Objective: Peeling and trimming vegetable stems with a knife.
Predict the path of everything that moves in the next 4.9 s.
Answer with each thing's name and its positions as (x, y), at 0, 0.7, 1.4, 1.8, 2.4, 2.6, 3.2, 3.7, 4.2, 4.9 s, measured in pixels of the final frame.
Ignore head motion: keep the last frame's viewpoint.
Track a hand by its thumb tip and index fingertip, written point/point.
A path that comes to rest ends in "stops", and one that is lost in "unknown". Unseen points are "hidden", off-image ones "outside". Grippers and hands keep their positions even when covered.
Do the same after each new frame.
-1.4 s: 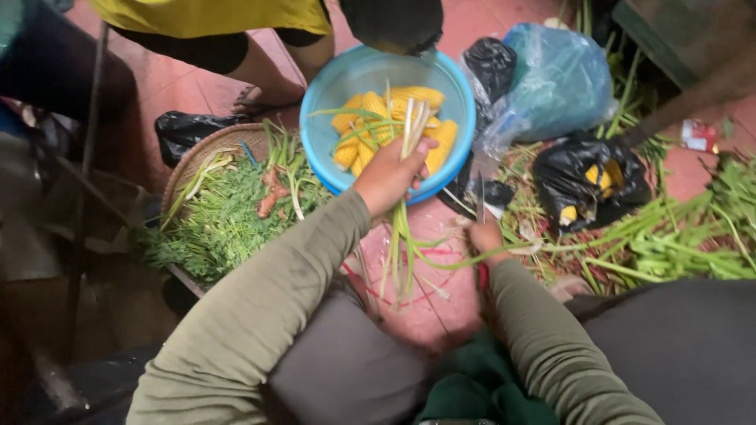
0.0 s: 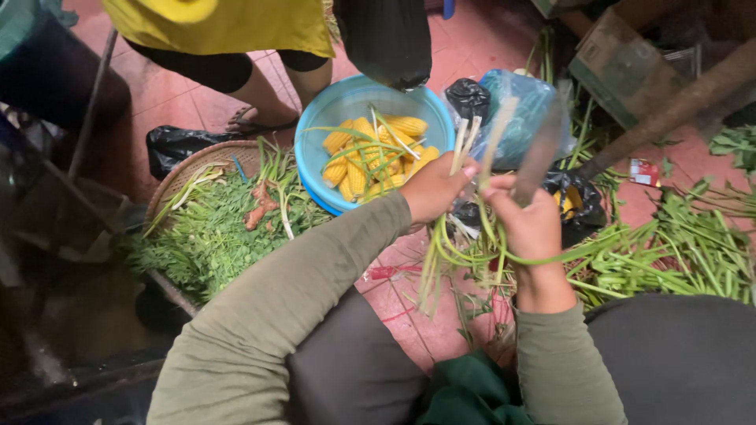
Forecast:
red-handled knife: (532, 171) (543, 178) (486, 177) (491, 177) (495, 178) (506, 168) (514, 170) (518, 162) (533, 167) (491, 171)
bunch of green onions: (451, 195) (458, 193) (452, 192) (451, 196) (454, 199) (457, 200) (454, 201) (459, 205) stops
left hand: (473, 168)/(474, 170) (491, 183)/(490, 177) (479, 175)/(477, 167) (483, 176)/(482, 163) (486, 180)/(483, 168) (490, 180)/(490, 170) (490, 179)/(492, 175) (491, 182)/(496, 177) (493, 181)/(495, 174) (491, 183)/(504, 173)
right hand: (489, 190)/(488, 184) (498, 188)/(492, 195) (497, 190)/(501, 156) (503, 183)/(499, 162) (505, 182)/(497, 164) (517, 182)/(506, 162) (528, 179)/(521, 160) (529, 177)/(514, 156) (551, 178)/(533, 157) (508, 187)/(511, 154)

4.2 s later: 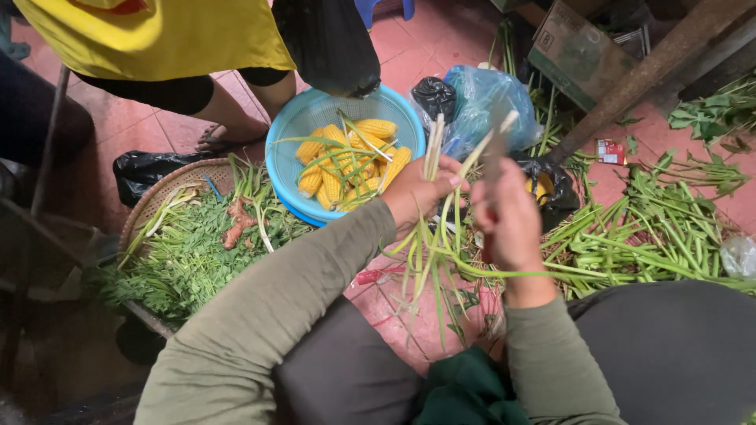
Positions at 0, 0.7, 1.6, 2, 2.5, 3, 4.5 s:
red-handled knife: (494, 165) (454, 173) (494, 164) (481, 166) (464, 168) (544, 142) (490, 162)
bunch of green onions: (428, 207) (432, 208) (428, 208) (424, 209) (421, 212) (411, 215) (423, 208)
left hand: (459, 182)/(460, 175) (457, 184)/(468, 173) (458, 192)/(467, 184) (453, 194)/(462, 186) (453, 191)/(463, 185) (444, 196)/(452, 190) (462, 178)/(461, 172)
right hand: (511, 175)/(493, 156) (470, 188)/(471, 155) (499, 177)/(513, 143) (522, 174)/(535, 139) (481, 188)/(481, 159) (549, 169)/(549, 137) (510, 181)/(472, 159)

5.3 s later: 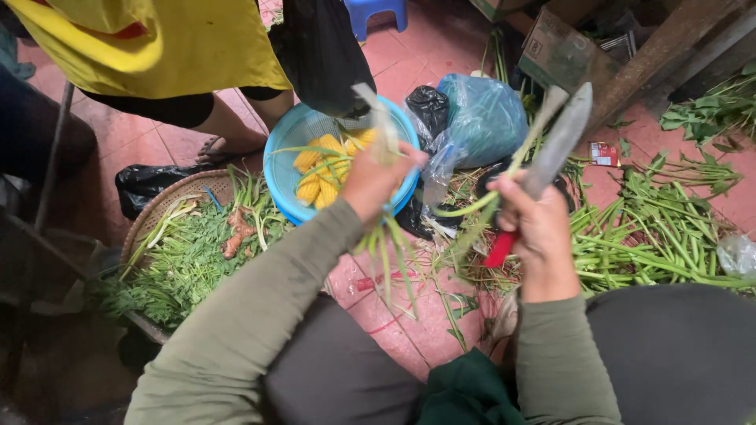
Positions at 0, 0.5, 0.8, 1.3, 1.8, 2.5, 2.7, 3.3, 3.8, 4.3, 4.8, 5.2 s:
red-handled knife: (543, 169) (519, 178) (533, 178) (528, 170) (514, 179) (525, 179) (507, 180) (515, 175) (522, 171) (508, 173) (507, 175) (501, 176)
bunch of green onions: (380, 195) (419, 214) (422, 214) (413, 204) (388, 173) (384, 163) (382, 159) (333, 181) (312, 140) (353, 182) (372, 200) (383, 205)
left hand: (417, 160)/(414, 157) (464, 204)/(463, 197) (467, 194)/(466, 199) (453, 172)/(460, 179) (419, 133)/(424, 126) (418, 132)/(416, 127) (413, 122)/(407, 116) (355, 148)/(343, 153) (332, 130)/(326, 129) (356, 181)/(355, 181) (379, 213)/(383, 198) (392, 212)/(389, 207)
right hand: (504, 182)/(500, 186) (485, 186)/(477, 192) (496, 183)/(487, 187) (498, 178)/(486, 169) (546, 168)/(494, 154) (562, 171)/(520, 173) (537, 178)/(492, 163) (494, 184)/(487, 173) (487, 181)/(483, 182) (481, 181)/(492, 165) (482, 184)/(490, 168) (477, 184)/(483, 170)

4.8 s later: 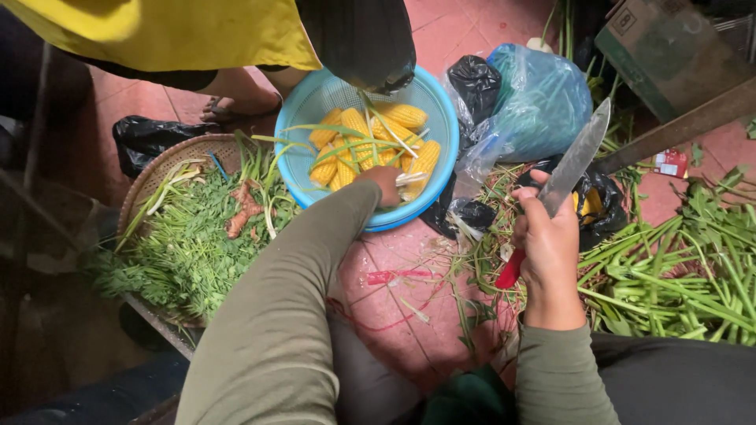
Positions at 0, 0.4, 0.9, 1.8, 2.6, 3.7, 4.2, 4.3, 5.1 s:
red-handled knife: (560, 187) (552, 186) (559, 184) (563, 193) (523, 183) (500, 215) (514, 197) (518, 188) (588, 198)
bunch of green onions: (390, 183) (401, 188) (404, 151) (423, 209) (477, 202) (409, 116) (415, 80) (411, 81) (440, 214)
left hand: (396, 199)/(402, 181) (410, 198)/(408, 190) (429, 159)/(424, 157) (465, 224)/(460, 219) (492, 215)/(488, 208) (418, 124)/(419, 115) (442, 54)/(437, 49) (449, 36)/(456, 23) (475, 229)/(462, 203)
right hand: (526, 194)/(538, 174) (520, 193)/(530, 174) (518, 195)/(529, 175) (542, 195)/(524, 190) (545, 196)/(500, 218) (498, 202)/(498, 204) (503, 189)/(497, 193) (508, 182)/(495, 180) (516, 217)/(524, 195)

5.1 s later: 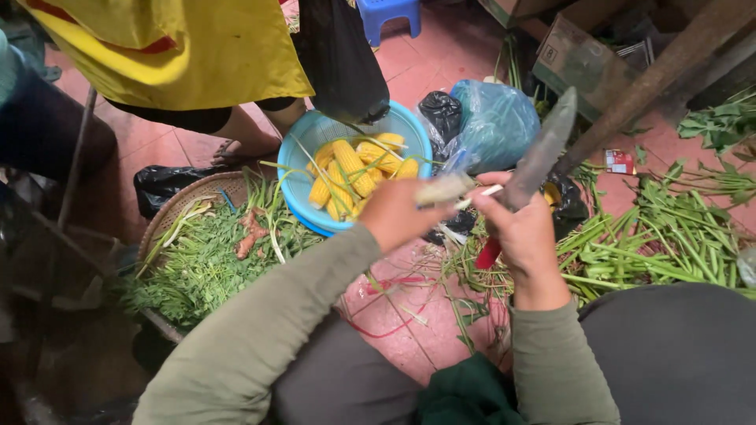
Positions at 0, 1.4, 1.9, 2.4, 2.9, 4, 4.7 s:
red-handled knife: (529, 175) (507, 189) (581, 185) (539, 180) (535, 181) (589, 183) (562, 180)
bunch of green onions: (419, 203) (449, 203) (441, 207) (448, 208) (403, 170) (435, 204) (432, 202)
left hand: (448, 210)/(436, 193) (464, 212)/(463, 211) (455, 216)/(464, 215) (460, 217)/(464, 221) (412, 170)/(410, 160) (477, 208)/(478, 211) (468, 220)/(466, 212)
right hand: (478, 197)/(483, 181) (477, 200)/(472, 203) (541, 183)/(536, 181) (505, 195)/(501, 199) (502, 193)/(509, 193) (534, 184)/(533, 182) (515, 186)/(509, 190)

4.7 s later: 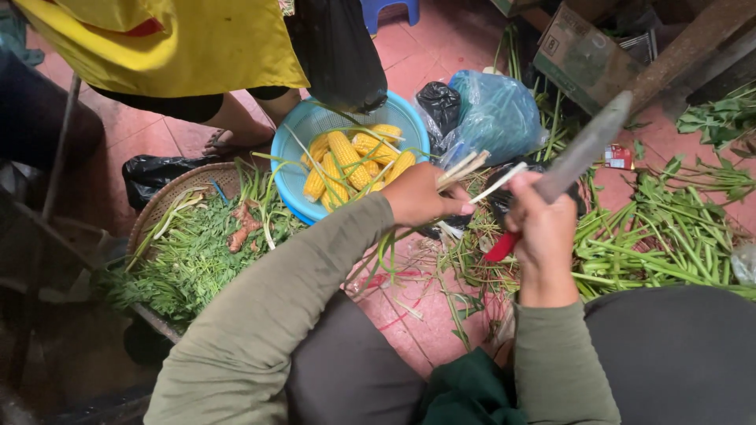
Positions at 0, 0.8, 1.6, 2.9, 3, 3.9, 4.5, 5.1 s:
red-handled knife: (565, 174) (581, 180) (521, 179) (480, 184) (486, 186) (504, 162) (549, 164) (532, 166)
bunch of green onions: (431, 195) (423, 190) (421, 184) (435, 195) (436, 195) (432, 193) (431, 202) (434, 201)
left hand: (468, 213)/(466, 205) (464, 195)/(463, 191) (466, 167)/(465, 156) (451, 152)/(469, 149) (455, 155)/(470, 149) (473, 193)/(469, 187) (475, 202)/(470, 195) (475, 201)/(473, 195)
right hand: (517, 179)/(510, 183) (541, 175)/(538, 177) (545, 179)/(502, 169) (435, 210)/(437, 202) (442, 205)/(442, 199) (522, 180)/(514, 150) (564, 169)/(541, 147) (554, 171)/(519, 145)

